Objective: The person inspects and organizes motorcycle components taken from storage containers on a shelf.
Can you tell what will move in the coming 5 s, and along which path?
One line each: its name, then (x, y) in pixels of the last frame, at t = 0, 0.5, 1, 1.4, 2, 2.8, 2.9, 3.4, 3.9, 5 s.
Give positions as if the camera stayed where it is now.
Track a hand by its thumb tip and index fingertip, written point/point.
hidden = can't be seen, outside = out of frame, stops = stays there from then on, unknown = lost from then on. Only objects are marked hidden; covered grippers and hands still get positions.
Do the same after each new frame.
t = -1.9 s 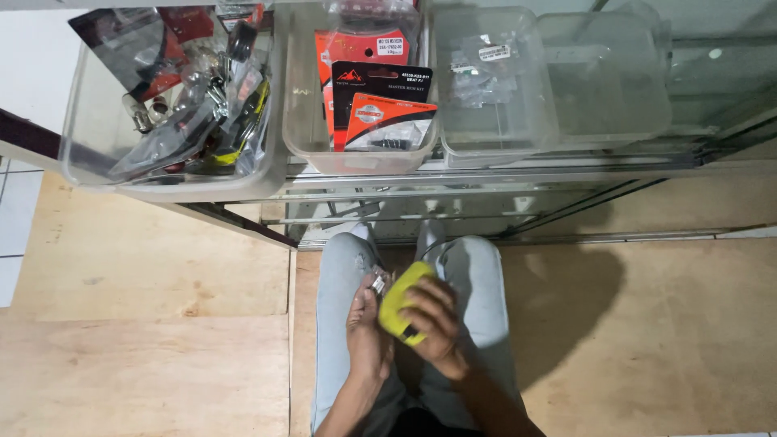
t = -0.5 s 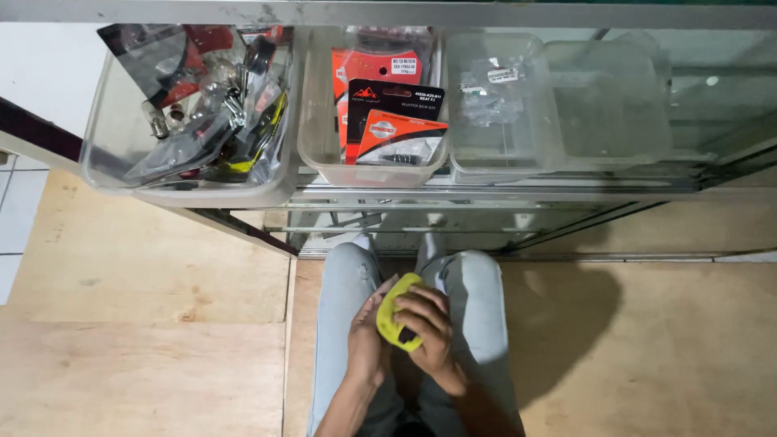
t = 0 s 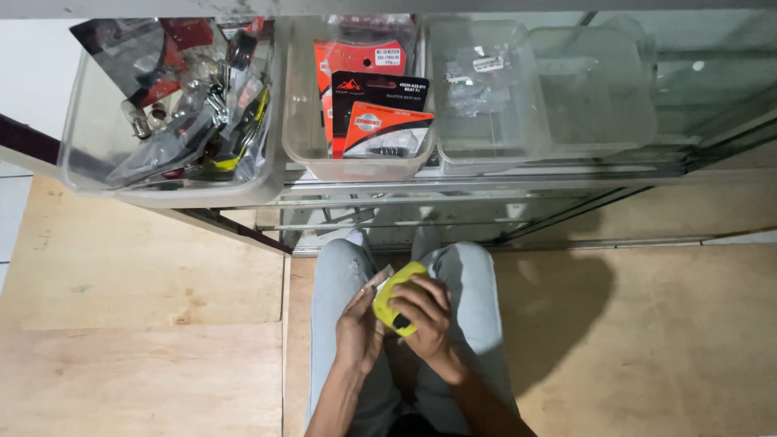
yellow cleaning cloth pad: (397, 297) (406, 291) (416, 282) (411, 279) (410, 299) (418, 294) (396, 316) (388, 315) (400, 297) (415, 316)
small clear labeled parts bag: (380, 280) (381, 295) (382, 297) (386, 302) (384, 297) (379, 297) (378, 292) (380, 285) (376, 301) (372, 292)
left hand: (367, 290)/(386, 275) (364, 291)/(382, 277) (366, 297)/(384, 282) (384, 312)/(391, 288) (389, 312)/(394, 281) (369, 300)/(382, 281) (374, 302)/(385, 282) (375, 305)/(387, 284) (365, 303)/(379, 287) (362, 292)/(374, 285)
right hand: (390, 310)/(394, 299) (403, 298)/(404, 290) (419, 287)/(421, 272) (418, 285)/(415, 271) (407, 299)/(415, 288) (416, 301)/(420, 292) (393, 328)/(400, 317) (387, 321)/(398, 298) (412, 299)/(410, 278) (418, 321)/(417, 298)

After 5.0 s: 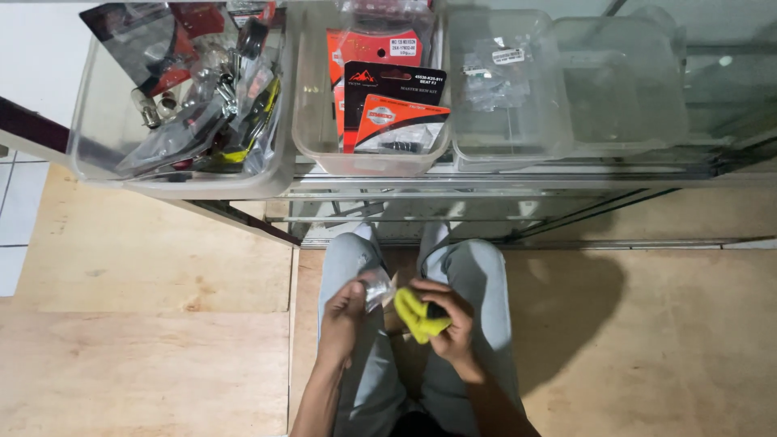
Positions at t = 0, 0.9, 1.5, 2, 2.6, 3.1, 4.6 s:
yellow cleaning cloth pad: (419, 314) (432, 276) (423, 275) stops
small clear labeled parts bag: (376, 288) (397, 298) (543, 106) hidden hidden hidden (471, 59)
clear bag with dark ring seal: (169, 140) (169, 140) (169, 140) (169, 140) (169, 140) (169, 140) (158, 126)
left hand: (366, 288)/(378, 281) (377, 295)/(394, 290) (512, 124)/(560, 87) (500, 36)/(505, 20) (497, 39)/(498, 26) (543, 51)/(517, 35) (123, 153)/(98, 92)
right hand: (422, 319)/(421, 296) (441, 287)/(439, 260) (432, 284)/(429, 262) (435, 288)/(430, 265) (430, 285)/(425, 264) (427, 285)/(427, 262) (426, 281)/(425, 258)

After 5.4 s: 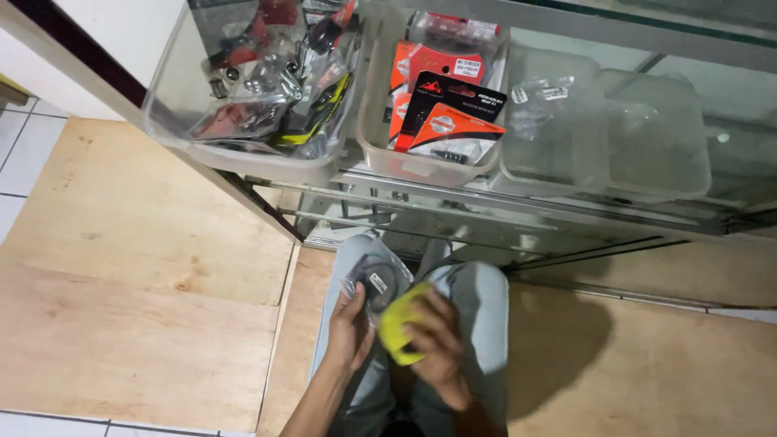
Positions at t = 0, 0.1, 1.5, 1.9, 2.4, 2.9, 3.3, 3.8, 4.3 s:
yellow cleaning cloth pad: (402, 324) (387, 326) (437, 297) (406, 312) (398, 317) (391, 327) (427, 305) (435, 301) (435, 294)
clear bag with dark ring seal: (375, 282) (381, 280) (384, 300) (381, 302) (380, 308) (376, 307) (383, 315) (372, 294) (377, 297)
left hand: (360, 286)/(368, 270) (362, 290)/(371, 275) (361, 297)/(373, 273) (357, 296)/(379, 279) (365, 301)/(388, 291) (378, 305)/(399, 295) (365, 301)/(387, 292) (333, 289)/(359, 267) (335, 291)/(362, 268)
right hand: (415, 340)/(422, 316) (400, 343)/(395, 327) (435, 300)/(443, 286) (395, 323)/(398, 313) (387, 332)/(390, 320) (385, 341)/(386, 332) (433, 302)/(437, 290) (432, 302)/(438, 290) (422, 301)/(435, 291)

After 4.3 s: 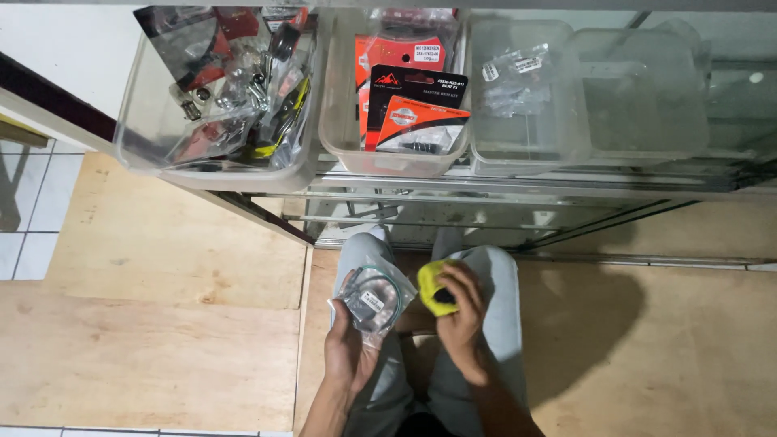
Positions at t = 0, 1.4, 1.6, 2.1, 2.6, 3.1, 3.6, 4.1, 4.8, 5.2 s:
yellow cleaning cloth pad: (436, 288) (379, 350) (416, 304) (411, 311) (402, 318) (383, 335) (386, 347) (401, 338) (386, 337) (424, 306)
clear bag with dark ring seal: (374, 299) (385, 297) (378, 310) (378, 310) (379, 319) (382, 297) (374, 297) (374, 298) (387, 292) (380, 308)
left hand: (331, 298)/(357, 271) (350, 300)/(378, 280) (348, 301)/(376, 283) (351, 302)/(379, 282) (397, 341)/(393, 293) (377, 326)/(379, 288) (362, 310)/(361, 278) (350, 302)/(358, 274) (360, 297)/(378, 274) (357, 302)/(373, 279)
right hand: (424, 295)/(434, 284) (380, 376)/(382, 364) (408, 320)/(412, 309) (401, 327)/(401, 318) (392, 336)/(395, 324) (378, 360)/(381, 344) (384, 364)/(388, 351) (391, 363)/(400, 348) (383, 360)/(375, 352) (408, 326)/(423, 304)

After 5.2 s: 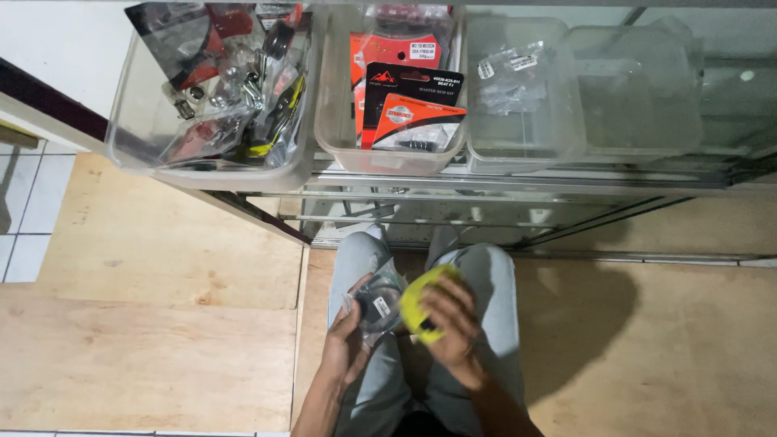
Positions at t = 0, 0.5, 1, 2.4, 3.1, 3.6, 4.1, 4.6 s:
yellow cleaning cloth pad: (421, 303) (428, 290) (423, 296) (438, 296) (390, 330) (415, 309) (437, 288) (415, 300)
left hand: (355, 298)/(371, 276) (354, 304)/(375, 291) (361, 307)/(382, 292) (339, 294)/(361, 270) (347, 299)/(374, 277) (394, 330)/(376, 278) (391, 343)/(382, 286) (391, 337)/(387, 295)
right hand: (405, 323)/(421, 301) (425, 294)/(430, 280) (419, 299)/(423, 288) (438, 296)/(444, 283) (387, 346)/(398, 332) (419, 308)/(424, 297) (440, 293)/(439, 274) (405, 309)/(412, 293)

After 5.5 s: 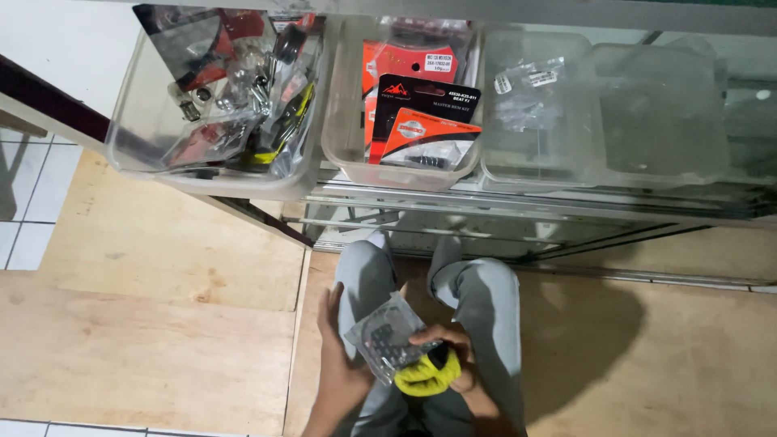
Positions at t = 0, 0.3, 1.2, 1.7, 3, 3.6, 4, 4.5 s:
yellow cleaning cloth pad: (426, 371) (434, 369) (406, 337) (425, 319) (395, 333) (402, 329) (413, 323) (438, 304)
clear bag with dark ring seal: (388, 337) (395, 339) (374, 305) (380, 310) (404, 291) (402, 291) (388, 308) (389, 311)
left hand: (384, 356)/(349, 296) (367, 338)/(391, 325) (363, 329)/(363, 299) (371, 341)/(371, 294) (388, 342)/(393, 297) (389, 344)/(397, 298) (382, 345)/(388, 294) (375, 342)/(385, 298)
right hand: (447, 355)/(415, 337) (460, 357)/(424, 341) (400, 345)/(422, 323) (426, 314)/(445, 296) (395, 347)/(398, 332) (396, 346)/(402, 328) (415, 322)/(426, 308) (445, 306)/(449, 287)

